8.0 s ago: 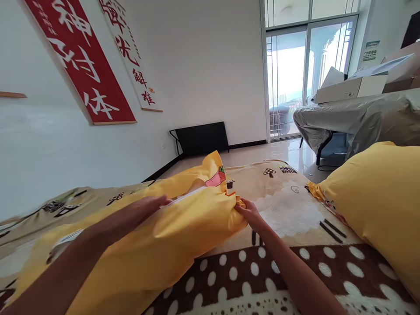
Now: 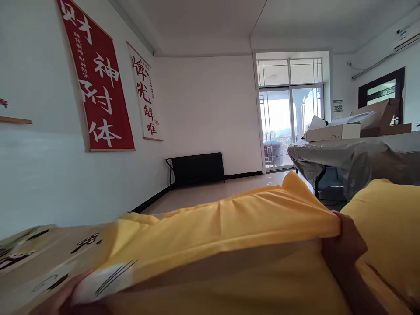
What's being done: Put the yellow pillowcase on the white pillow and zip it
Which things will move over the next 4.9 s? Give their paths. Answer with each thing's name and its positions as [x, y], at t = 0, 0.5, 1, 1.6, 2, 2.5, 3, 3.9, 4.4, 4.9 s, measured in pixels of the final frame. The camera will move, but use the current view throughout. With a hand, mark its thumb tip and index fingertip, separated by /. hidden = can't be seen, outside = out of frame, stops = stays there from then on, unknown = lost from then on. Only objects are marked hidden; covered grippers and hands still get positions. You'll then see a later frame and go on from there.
pillow in yellow pillowcase: [220, 254] [224, 244] [223, 248] [223, 240] [220, 240] [207, 258] [236, 263] [242, 273] [247, 272] [246, 270]
right hand: [323, 220]/[325, 213] [308, 230]/[301, 219] [268, 249]/[259, 250] [251, 262]/[246, 266] [279, 234]/[275, 228] [305, 227]/[303, 235] [330, 226]/[331, 233] [189, 293]/[186, 296] [198, 287]/[200, 293] [195, 287]/[200, 293]

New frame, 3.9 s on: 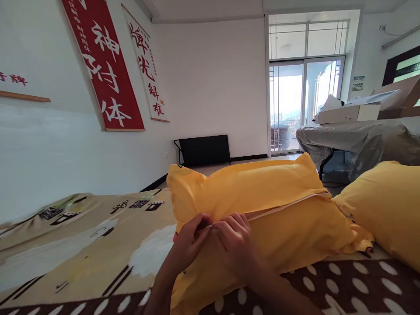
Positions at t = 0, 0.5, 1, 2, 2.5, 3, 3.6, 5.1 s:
pillow in yellow pillowcase: [256, 223] [259, 224] [258, 223] [259, 223] [257, 222] [255, 220] [249, 227] [247, 214]
left hand: [212, 225]/[209, 229] [218, 229]/[218, 232] [219, 227]/[216, 228] [221, 223]/[219, 230] [221, 220]/[219, 228] [216, 219]/[214, 231] [214, 223]/[213, 236] [272, 211]/[276, 213]
right hand: [217, 233]/[215, 235] [222, 231]/[224, 235] [220, 231]/[224, 235] [230, 228]/[229, 234] [233, 224]/[232, 230] [251, 213]/[248, 220] [282, 214]/[283, 220] [289, 205]/[289, 209]

